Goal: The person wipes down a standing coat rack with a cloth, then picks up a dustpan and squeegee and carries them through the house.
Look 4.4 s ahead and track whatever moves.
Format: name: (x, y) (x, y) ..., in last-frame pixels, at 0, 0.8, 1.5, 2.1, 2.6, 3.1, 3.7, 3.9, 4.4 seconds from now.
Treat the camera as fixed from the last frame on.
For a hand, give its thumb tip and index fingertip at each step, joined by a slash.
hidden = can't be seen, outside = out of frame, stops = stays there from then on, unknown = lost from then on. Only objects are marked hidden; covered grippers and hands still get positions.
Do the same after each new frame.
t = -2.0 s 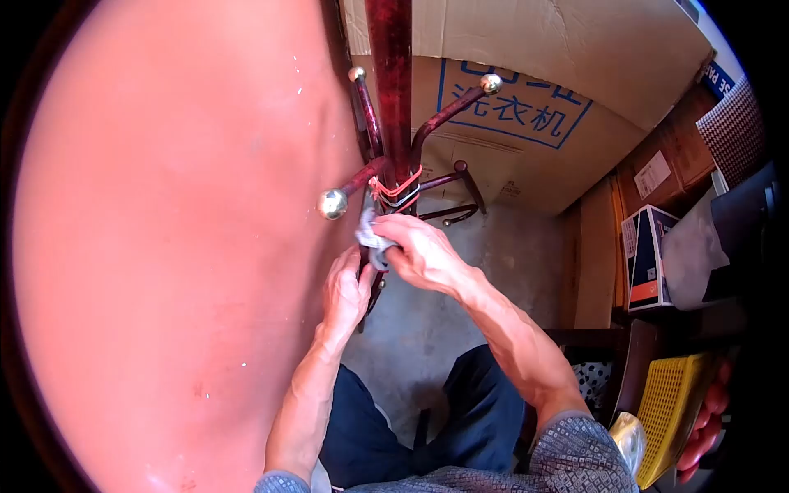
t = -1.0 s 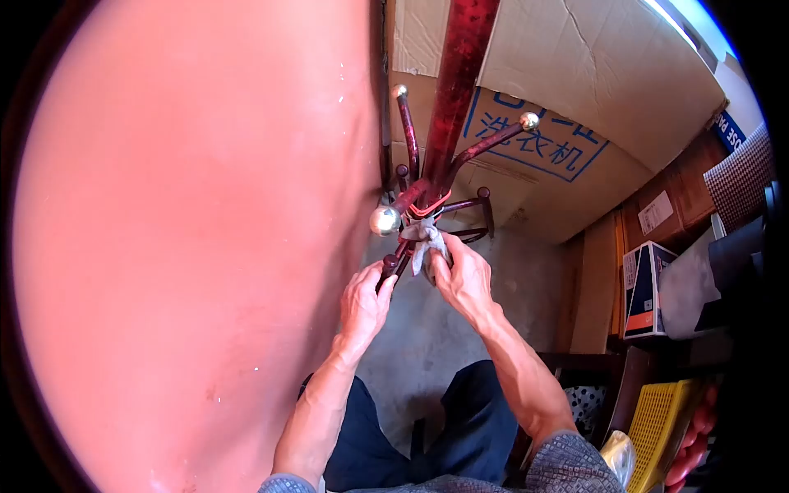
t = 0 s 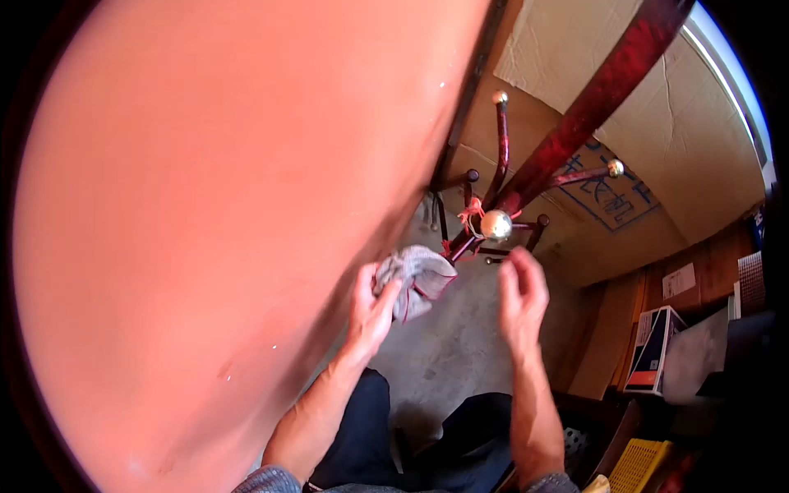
small grey cloth: (415, 279) (432, 253) (442, 238) (448, 193) (462, 183) (443, 199) (454, 173) (458, 167) (438, 193)
left hand: (397, 280)/(393, 268) (448, 210)/(445, 203) (442, 240)/(437, 236) (452, 197)/(447, 196) (461, 208)/(473, 194) (438, 205)/(433, 195) (445, 177)/(447, 170) (455, 190)/(466, 168) (431, 200)/(431, 180)
right hand: (505, 269)/(515, 251) (512, 224)/(520, 218) (513, 227)/(518, 219) (512, 225)/(517, 215) (513, 226)/(517, 214) stops

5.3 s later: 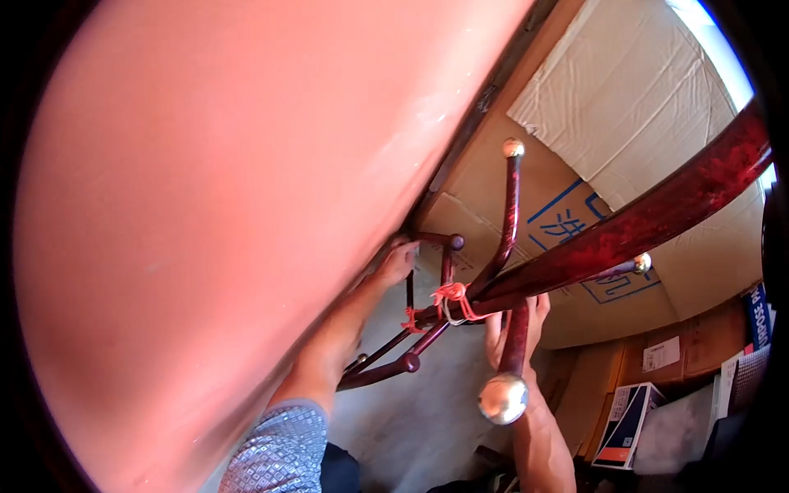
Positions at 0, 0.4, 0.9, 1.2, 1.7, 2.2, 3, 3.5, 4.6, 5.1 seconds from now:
small grey cloth: (406, 254) (405, 258) hidden hidden hidden (346, 372) (310, 387) (346, 399) (420, 360) (423, 368)
left hand: (412, 253)/(417, 243) (394, 265)/(397, 249) (397, 276)/(401, 266) (400, 262)/(403, 251) (375, 309)/(381, 301) (332, 373)/(338, 371) (310, 390)/(308, 373) (354, 400)/(338, 389) (388, 374)/(387, 355) (386, 375)/(384, 355)
right hand: (492, 307)/(502, 288) (497, 305)/(503, 292) (494, 305)/(503, 300) (494, 305)/(505, 300) (497, 303)/(508, 302) (496, 303)/(507, 301) (500, 304)/(509, 299) (501, 306)/(508, 302) (433, 364)/(432, 343) (418, 381)/(432, 350)

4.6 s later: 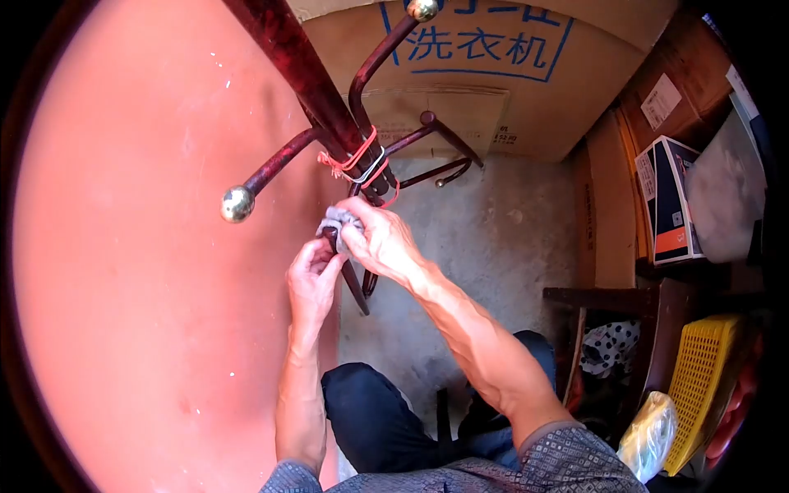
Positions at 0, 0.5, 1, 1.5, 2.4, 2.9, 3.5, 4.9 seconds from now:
small grey cloth: (340, 227) (346, 232) (353, 261) (358, 280) (371, 307) (379, 223) (419, 214) (457, 135)
left hand: (342, 255)/(333, 241) (342, 257)/(330, 242) (330, 251)/(316, 224) (337, 241)/(329, 222) (338, 240)/(330, 220) (337, 241)/(328, 222) (336, 242)/(328, 222) (326, 248)/(320, 226)
right hand: (350, 224)/(345, 209) (351, 245)/(341, 214) (352, 280)/(355, 255) (356, 294)/(362, 277) (367, 309)/(372, 302) (378, 232)/(384, 220) (412, 211)/(421, 198) (457, 148)/(463, 132)

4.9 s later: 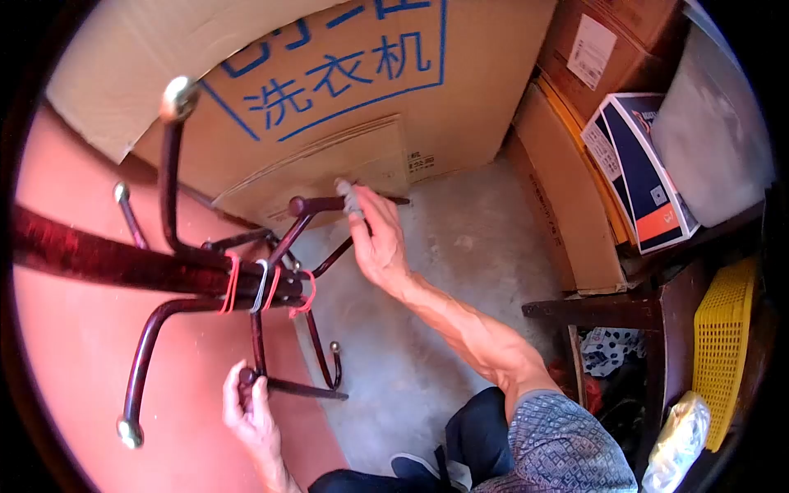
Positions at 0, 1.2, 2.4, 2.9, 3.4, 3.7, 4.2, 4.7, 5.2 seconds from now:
small grey cloth: (349, 200) (288, 210) (248, 387) (302, 396) (318, 404) (350, 409) (272, 403) (308, 402) (347, 420)
left hand: (258, 383)/(242, 363) (264, 382)/(245, 365) (255, 396)/(244, 384) (235, 395)/(240, 384) (256, 373)/(245, 360) (256, 372)/(243, 356) (281, 424)/(268, 398) (309, 404)/(301, 391) (336, 413)/(343, 409)
right hand: (354, 217)/(356, 193) (288, 264)/(262, 244) (265, 391)/(249, 369) (305, 397)/(306, 379) (319, 403)/(323, 383) (353, 407)/(355, 396) (284, 435)/(278, 398) (268, 393)/(264, 363) (341, 401)/(348, 373)

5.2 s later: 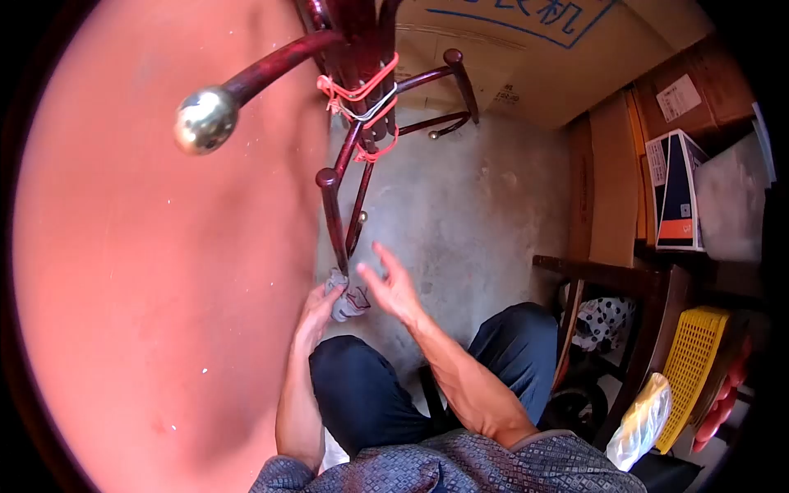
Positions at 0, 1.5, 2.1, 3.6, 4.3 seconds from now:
small grey cloth: (346, 297) (368, 178) (384, 189) (401, 130) (401, 160)
left hand: (340, 285)/(346, 285) (327, 196)/(328, 192) (328, 198)/(330, 196) (330, 200)/(328, 198) (340, 200)/(327, 195)
right hand: (360, 269)/(375, 244) (359, 183)/(375, 177) (393, 176)/(391, 183) (418, 117)/(412, 116) (402, 140)/(398, 142)

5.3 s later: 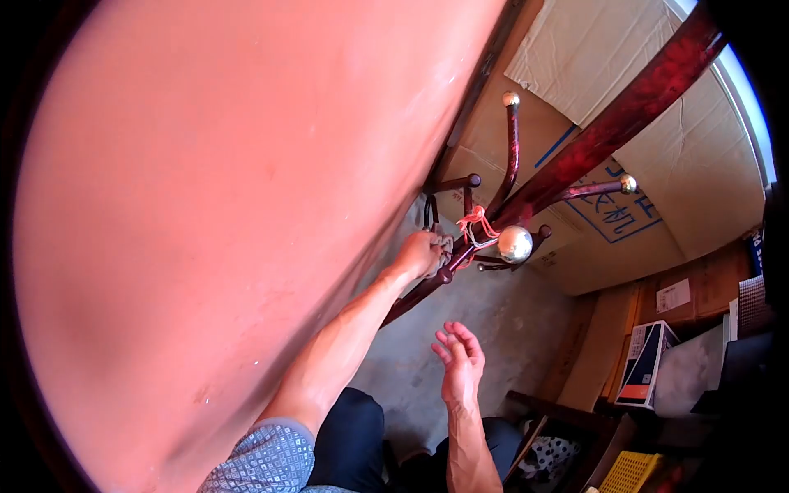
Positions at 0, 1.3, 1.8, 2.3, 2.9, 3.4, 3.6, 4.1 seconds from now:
small grey cloth: (439, 253) (491, 208) (509, 288) (519, 258) (562, 204) (518, 285) (497, 255) (517, 244)
left hand: (436, 250)/(438, 251) (482, 233)/(493, 211) (497, 318)/(514, 278) (461, 264)/(468, 249) (453, 269)/(464, 257) stops
right hand: (453, 335)/(454, 322) (465, 350)/(463, 340) (509, 301)/(508, 279) (529, 259)/(529, 253) (567, 211)/(572, 197) (520, 283)/(525, 275) (504, 258)/(510, 250) (515, 254)/(528, 245)

